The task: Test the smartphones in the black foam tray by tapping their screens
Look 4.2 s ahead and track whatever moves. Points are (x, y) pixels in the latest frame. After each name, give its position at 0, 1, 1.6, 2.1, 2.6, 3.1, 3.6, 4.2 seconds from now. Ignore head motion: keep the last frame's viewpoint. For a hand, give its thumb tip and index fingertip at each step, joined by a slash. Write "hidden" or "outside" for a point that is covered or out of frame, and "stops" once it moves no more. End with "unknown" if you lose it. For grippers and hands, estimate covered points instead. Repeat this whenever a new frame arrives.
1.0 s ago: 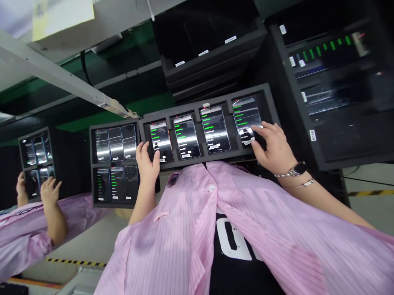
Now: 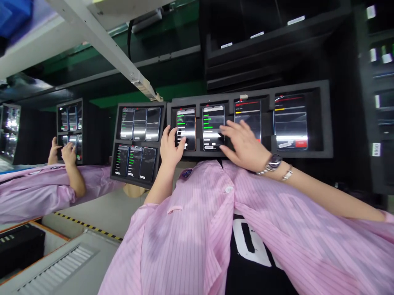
left hand: (185, 137)/(177, 128) (170, 136)/(158, 121) (201, 153)/(194, 139) (208, 150)/(202, 135) (209, 149)/(201, 133) (212, 143)/(205, 130) (184, 141)/(175, 130) (184, 134)/(171, 120)

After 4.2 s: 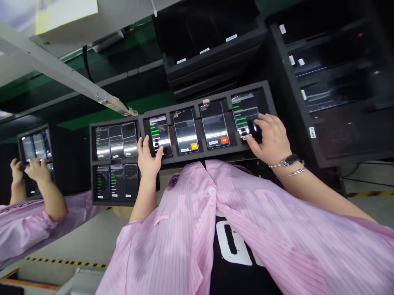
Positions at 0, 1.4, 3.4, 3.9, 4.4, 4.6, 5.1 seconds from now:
black foam tray with four phones: (203, 127) (207, 115) (198, 122) (265, 108) (338, 96) (330, 83) (336, 66)
left hand: (162, 147)/(147, 135) (134, 157)/(126, 143) (120, 163)/(113, 161) (159, 80)/(149, 49) (241, 100)/(227, 68) (205, 120)/(198, 96) (181, 127)/(175, 112)

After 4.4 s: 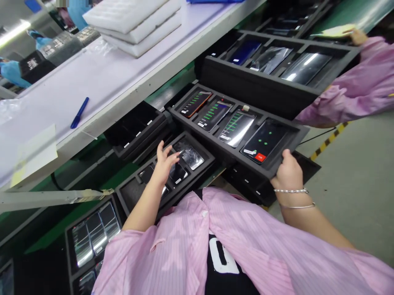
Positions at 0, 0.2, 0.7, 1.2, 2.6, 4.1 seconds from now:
black foam tray with four phones: (229, 124) (222, 120) (215, 115) stops
left hand: (175, 156)/(161, 141) (167, 175)/(155, 161) (156, 187)/(146, 178) (165, 179)/(152, 170) (167, 202)/(164, 198) (166, 194)/(155, 188)
right hand: (288, 152)/(278, 152) (278, 144)/(275, 141) (244, 139)/(250, 124) (193, 163)/(194, 151) (193, 181)/(193, 175) (179, 176)/(175, 160)

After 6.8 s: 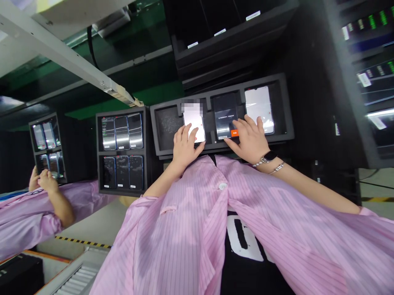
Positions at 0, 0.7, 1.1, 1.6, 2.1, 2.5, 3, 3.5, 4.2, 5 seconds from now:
right hand: (227, 138)/(233, 122) (227, 141)/(234, 120) (235, 140)/(245, 119) (256, 136)/(266, 118) (231, 143)/(230, 132) (224, 136)/(224, 123) (222, 136)/(225, 121) (256, 140)/(265, 123) (231, 147)/(233, 133) (229, 147)/(233, 132)

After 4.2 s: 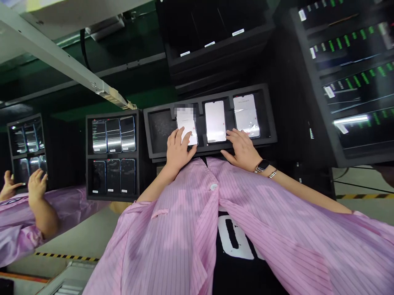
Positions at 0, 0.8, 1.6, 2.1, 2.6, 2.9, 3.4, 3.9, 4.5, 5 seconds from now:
blue pen: hidden hidden outside (219, 24) (279, 106) (306, 143) (275, 134) (238, 140) (227, 141) (202, 143)
blue pen cap: hidden hidden outside (177, 76) (215, 172) (186, 149) (174, 137) (174, 139) (174, 140) (171, 144)
left hand: (195, 144)/(190, 133) (196, 144)/(192, 134) (198, 153)/(193, 141) (203, 153)/(196, 143) (223, 165)/(216, 155) (192, 149)/(184, 154) (176, 136)/(173, 137) (178, 139)/(175, 139) (180, 140)/(177, 138) (181, 140)/(178, 138)
right hand: (222, 150)/(224, 137) (220, 151)/(224, 136) outside unknown

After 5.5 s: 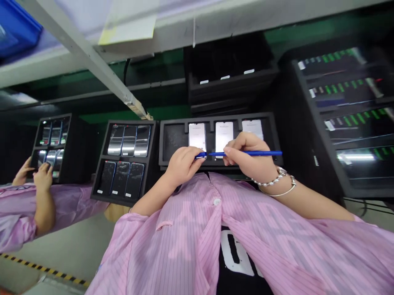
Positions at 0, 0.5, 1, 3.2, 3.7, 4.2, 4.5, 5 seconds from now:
blue pen: (243, 153) (281, 164) outside outside outside outside outside hidden
blue pen cap: (201, 155) (257, 162) outside outside outside outside outside hidden
smartphone with white label: (253, 134) (253, 134) (253, 134) hidden (272, 124) (255, 132) (259, 137) (259, 137)
smartphone with white label: (197, 139) (197, 139) (197, 139) hidden hidden (145, 120) (191, 138) (200, 140)
left hand: (204, 159)/(203, 155) (245, 169)/(242, 160) outside unknown
right hand: (221, 149)/(237, 155) (251, 150)/(239, 154) (257, 133)/(254, 124) unknown

